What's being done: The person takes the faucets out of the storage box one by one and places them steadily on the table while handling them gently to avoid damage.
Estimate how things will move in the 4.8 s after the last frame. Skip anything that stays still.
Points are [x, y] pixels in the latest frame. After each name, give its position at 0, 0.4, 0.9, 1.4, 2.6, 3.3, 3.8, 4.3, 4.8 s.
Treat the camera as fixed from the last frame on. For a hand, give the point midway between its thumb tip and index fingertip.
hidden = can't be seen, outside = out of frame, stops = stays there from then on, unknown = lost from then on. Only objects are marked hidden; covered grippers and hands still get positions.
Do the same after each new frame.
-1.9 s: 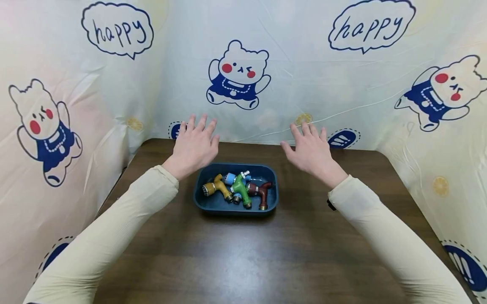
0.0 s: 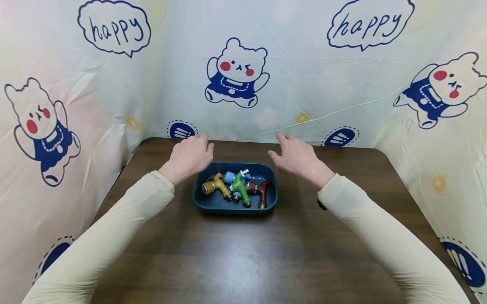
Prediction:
left hand: [202, 144] [200, 147] [195, 155] [192, 166] [194, 181] [192, 185] stops
right hand: [267, 143] [265, 146] [264, 149] [263, 152] [267, 157] [266, 161] [266, 162] [264, 166] [259, 175]

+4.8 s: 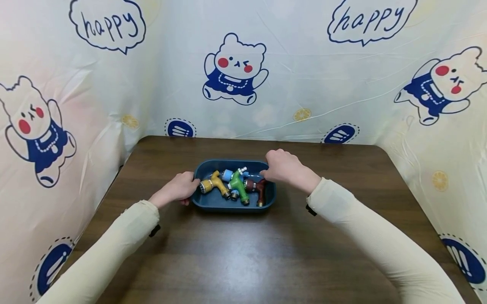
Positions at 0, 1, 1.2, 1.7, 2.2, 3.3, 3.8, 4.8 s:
right hand: [258, 174] [255, 177] [255, 177] [251, 178] [249, 181] [249, 188] stops

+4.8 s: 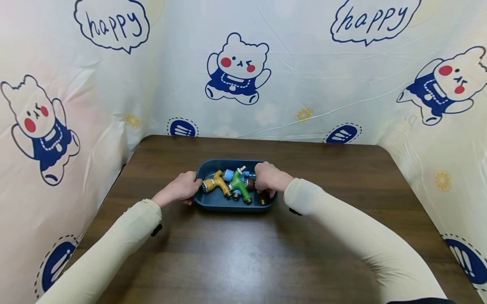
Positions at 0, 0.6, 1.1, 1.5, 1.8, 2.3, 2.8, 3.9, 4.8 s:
right hand: [251, 188] [251, 189] [251, 189] [252, 189] [253, 187] [254, 184] [256, 181] stops

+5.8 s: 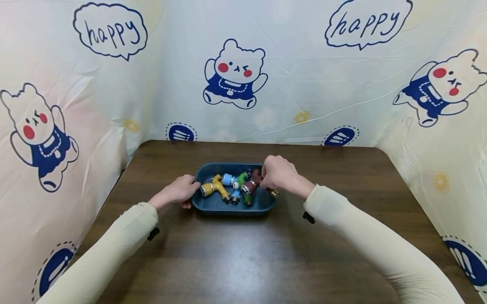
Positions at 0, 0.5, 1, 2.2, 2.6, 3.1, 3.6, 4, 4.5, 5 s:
dark red faucet: [259, 182] [261, 181] [264, 180] [272, 182] [276, 181] [279, 180] [283, 179] [287, 179] [290, 178] [294, 177]
right hand: [255, 186] [258, 186] [259, 184] [268, 185] [272, 184] [276, 184] [279, 184] [282, 182] [286, 181] [290, 181]

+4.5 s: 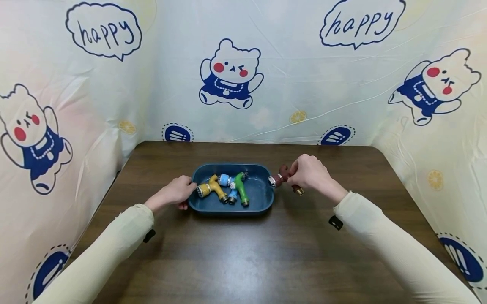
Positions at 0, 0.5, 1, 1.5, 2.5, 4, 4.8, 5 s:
dark red faucet: [286, 177] [290, 176] [293, 176] [297, 176] stops
right hand: [282, 181] [286, 180] [290, 180] [293, 180] [296, 180] stops

